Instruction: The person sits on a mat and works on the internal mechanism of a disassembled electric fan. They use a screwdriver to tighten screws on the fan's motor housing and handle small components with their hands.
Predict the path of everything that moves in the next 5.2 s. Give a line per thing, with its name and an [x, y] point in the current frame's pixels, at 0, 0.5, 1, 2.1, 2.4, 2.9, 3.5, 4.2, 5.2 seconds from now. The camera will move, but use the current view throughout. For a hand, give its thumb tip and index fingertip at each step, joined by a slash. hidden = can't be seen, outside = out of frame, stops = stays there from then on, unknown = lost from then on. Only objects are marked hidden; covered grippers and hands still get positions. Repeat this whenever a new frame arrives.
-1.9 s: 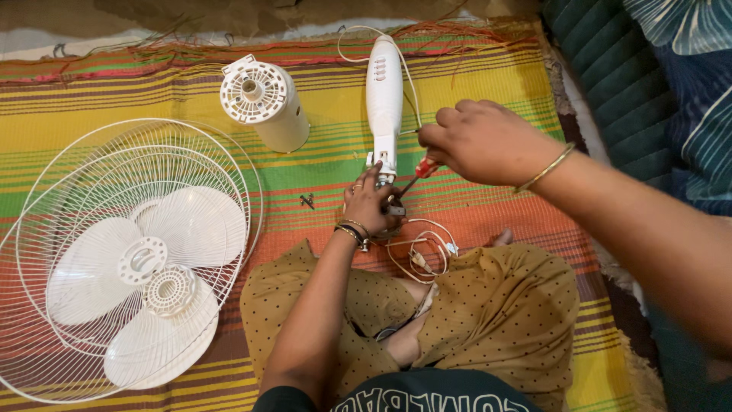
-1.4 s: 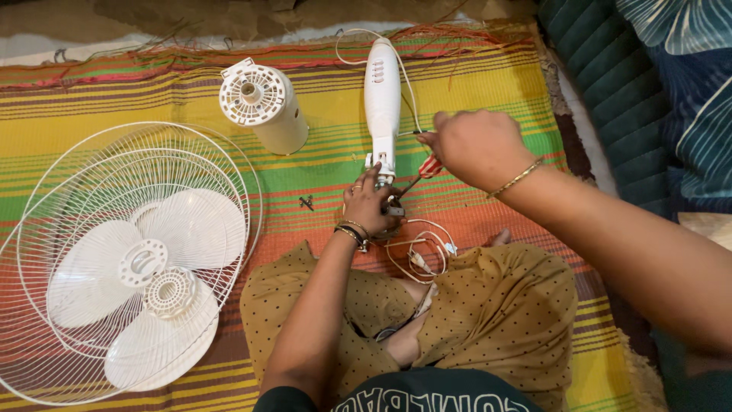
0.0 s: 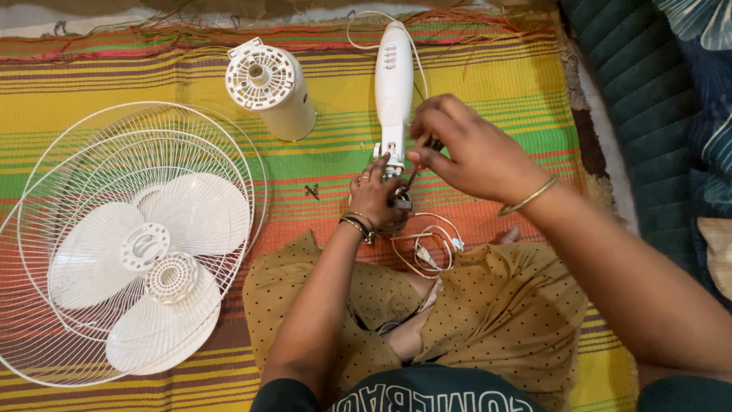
screwdriver with red flag-pattern handle: [420, 164] [424, 159] [425, 160] [431, 165] [433, 168] [433, 167] [438, 143] [441, 167] [434, 158]
right hand: [415, 156]/[422, 135] [411, 142]/[423, 123] [416, 135]/[425, 117] [422, 153]/[440, 127] [438, 170]/[421, 155] [429, 174]/[426, 152] [431, 149]/[432, 132] [444, 131]/[475, 119] [429, 127]/[461, 119]

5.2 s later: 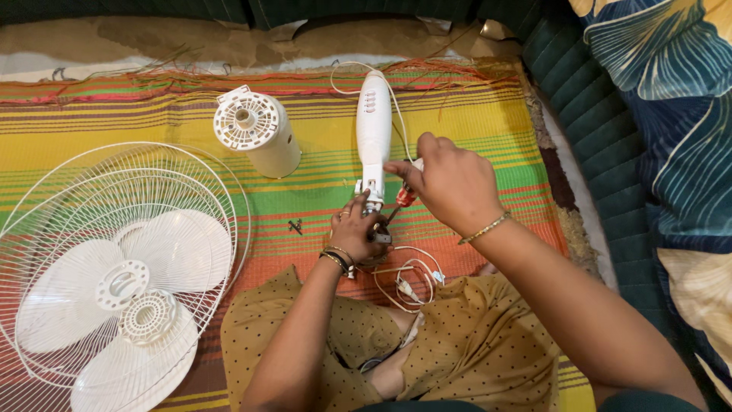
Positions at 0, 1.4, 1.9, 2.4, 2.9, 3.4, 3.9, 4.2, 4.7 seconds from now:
screwdriver with red flag-pattern handle: [406, 197] [401, 202] [406, 206] [445, 175] [447, 211] [443, 196] stops
left hand: [386, 253]/[385, 223] [388, 254]/[387, 219] [388, 256]/[386, 222] [388, 257]/[386, 226] [390, 258]/[388, 226] [391, 259]/[379, 210] [391, 259]/[379, 205] stops
right hand: [401, 169]/[429, 162] [404, 206]/[389, 186] [409, 202]/[398, 196] [488, 160]/[488, 152] [465, 203]/[472, 197] [387, 226]/[397, 225] [386, 231]/[397, 229] [392, 233]/[391, 215] [390, 234]/[392, 217]

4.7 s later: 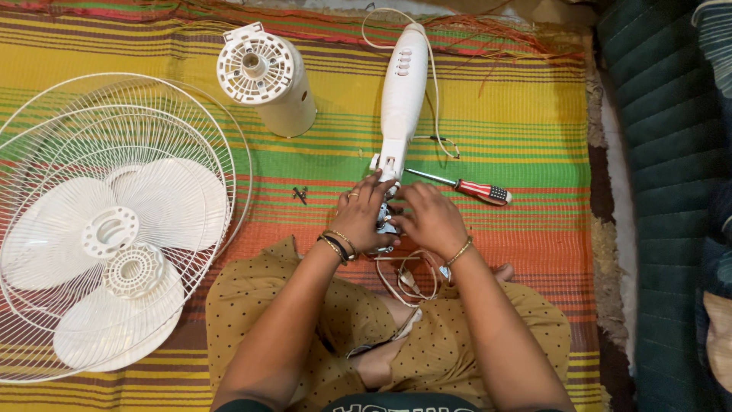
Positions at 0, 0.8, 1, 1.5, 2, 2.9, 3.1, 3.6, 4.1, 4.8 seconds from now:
right hand: [397, 219]/[402, 200] [400, 212]/[401, 204] [406, 220]/[402, 204] [401, 219]/[402, 202] [397, 221]/[404, 201] [401, 222]/[403, 198] [396, 214]/[411, 212] [397, 215]/[414, 212] [395, 213]/[409, 207] [402, 219]/[400, 208]

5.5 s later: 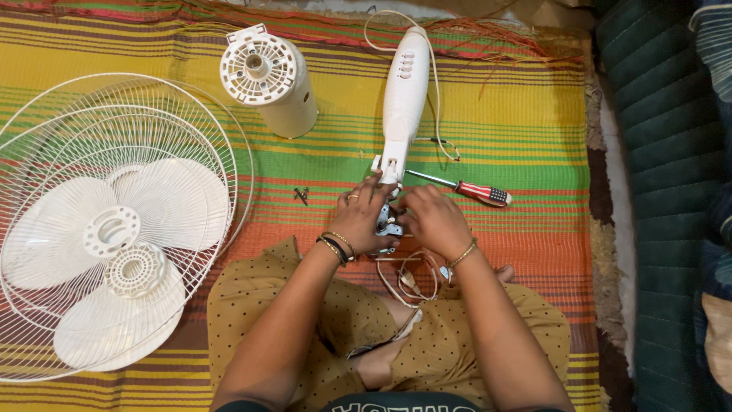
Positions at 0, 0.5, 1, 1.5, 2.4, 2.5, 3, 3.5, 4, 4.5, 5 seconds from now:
left hand: [393, 246]/[392, 182] [394, 246]/[391, 184] [393, 246]/[392, 183] [394, 246]/[388, 181] [393, 203]/[395, 183] [388, 193]/[395, 185] [373, 198]/[390, 206] [373, 195]/[387, 206] [372, 191]/[389, 206] [359, 191]/[374, 205] [353, 190]/[369, 213]

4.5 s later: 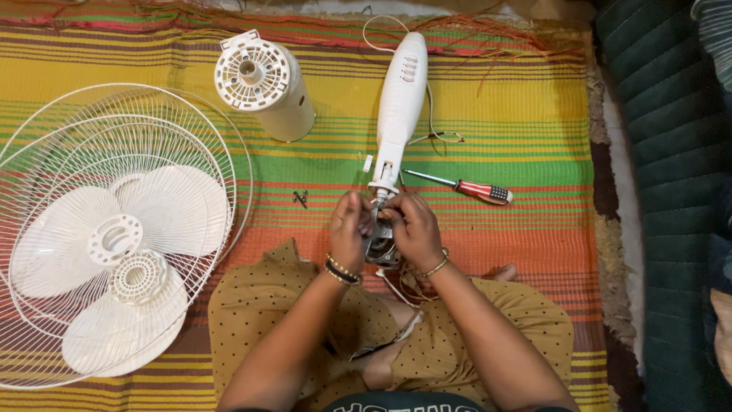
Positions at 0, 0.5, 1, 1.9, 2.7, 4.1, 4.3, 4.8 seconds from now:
left hand: [350, 193]/[367, 207] [344, 192]/[362, 215] [359, 198]/[375, 221] [362, 197]/[378, 224] [366, 199]/[382, 223] [354, 197]/[374, 208] [344, 192]/[367, 202] [339, 188]/[365, 196]
right hand: [390, 211]/[391, 206] [384, 219]/[392, 206] [392, 220]/[395, 200] [403, 224]/[389, 216] [402, 220]/[392, 213] [400, 218]/[394, 209] [400, 219]/[387, 209] [393, 218]/[400, 209]

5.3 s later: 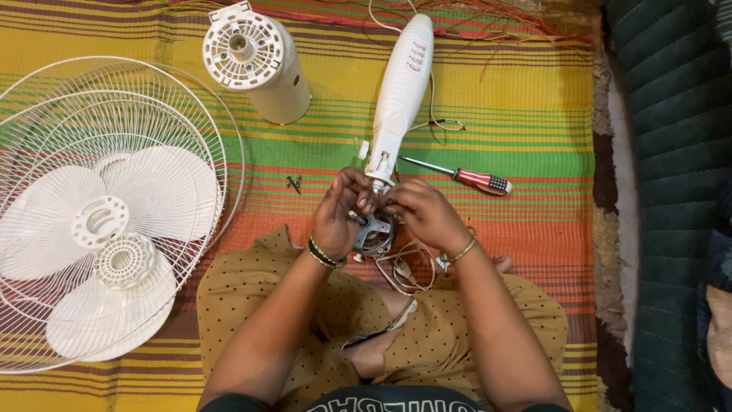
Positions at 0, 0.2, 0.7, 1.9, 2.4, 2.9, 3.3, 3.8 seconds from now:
long dark screw: [385, 193] [386, 192] [396, 191] [321, 144] [312, 168] [305, 189] [299, 205] [299, 205]
left hand: [334, 175]/[363, 184] [339, 175]/[362, 184] [392, 201]/[385, 193] [317, 154]/[314, 157] [301, 183]/[290, 187] [306, 167]/[303, 164] [371, 233]/[370, 226] [375, 228]/[368, 223]
right hand: [395, 210]/[388, 202] [399, 191]/[397, 174] [412, 188]/[414, 179] [383, 235]/[392, 212] [394, 214]/[397, 207] stops

